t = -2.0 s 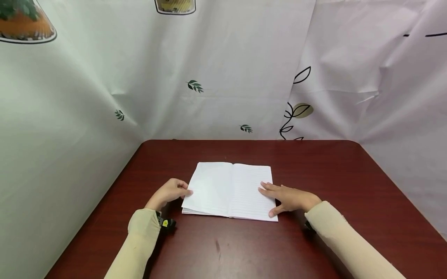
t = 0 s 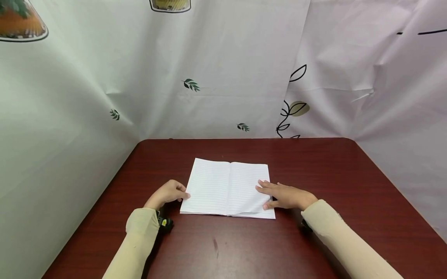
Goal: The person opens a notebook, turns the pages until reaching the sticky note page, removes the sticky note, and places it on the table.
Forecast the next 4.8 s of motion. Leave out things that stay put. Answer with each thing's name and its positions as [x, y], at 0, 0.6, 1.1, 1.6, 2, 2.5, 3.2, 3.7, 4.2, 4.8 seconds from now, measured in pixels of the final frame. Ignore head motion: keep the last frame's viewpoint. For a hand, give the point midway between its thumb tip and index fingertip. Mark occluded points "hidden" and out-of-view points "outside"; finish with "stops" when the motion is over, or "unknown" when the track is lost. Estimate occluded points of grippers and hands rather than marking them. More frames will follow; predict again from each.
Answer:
left hand: [183, 199] [182, 192] [195, 185] [224, 191] [244, 204] [248, 207] [248, 206] [248, 206] [247, 205] [246, 201]

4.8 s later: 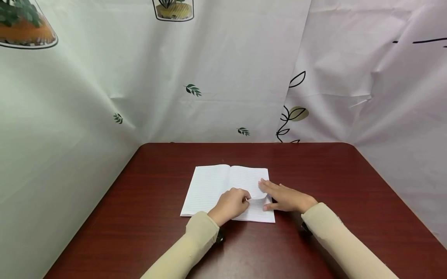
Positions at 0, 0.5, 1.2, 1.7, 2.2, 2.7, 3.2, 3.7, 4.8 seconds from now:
left hand: [246, 204] [238, 200] [229, 183] [217, 180] [203, 183] [192, 190] [187, 198] [186, 200] [186, 201]

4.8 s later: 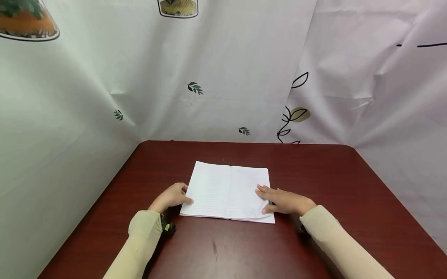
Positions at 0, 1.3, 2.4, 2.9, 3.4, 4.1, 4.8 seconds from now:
left hand: [185, 200] [186, 202] [233, 196] [250, 210] [251, 215] [249, 212] [248, 210]

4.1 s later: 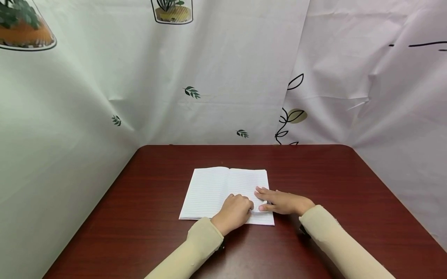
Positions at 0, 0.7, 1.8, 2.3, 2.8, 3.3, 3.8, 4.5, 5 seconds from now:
left hand: [247, 214] [247, 212] [229, 203] [224, 192] [208, 184] [194, 187] [185, 195] [182, 205] [180, 205]
right hand: [256, 203] [255, 203] [261, 192] [261, 195] unknown

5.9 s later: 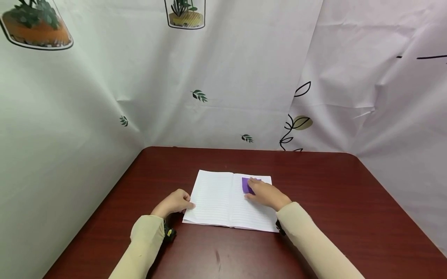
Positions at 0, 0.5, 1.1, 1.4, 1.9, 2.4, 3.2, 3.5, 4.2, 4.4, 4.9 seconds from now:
purple sticky note: [249, 185] [247, 185] [248, 183] [247, 183] [247, 181] [252, 182] [262, 178] [266, 177] [274, 173] [277, 173] [282, 170]
right hand: [244, 191] [242, 189] [246, 192] [246, 191] [245, 184] [252, 180] [267, 175] [271, 175] [280, 172] [282, 171] [286, 166]

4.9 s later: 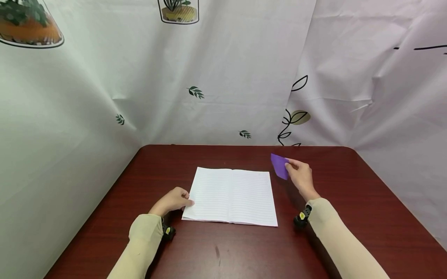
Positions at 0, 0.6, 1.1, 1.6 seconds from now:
purple sticky note: [280, 166] [278, 169] [278, 173] [278, 176]
right hand: [284, 162] [281, 168] [279, 174] [278, 182]

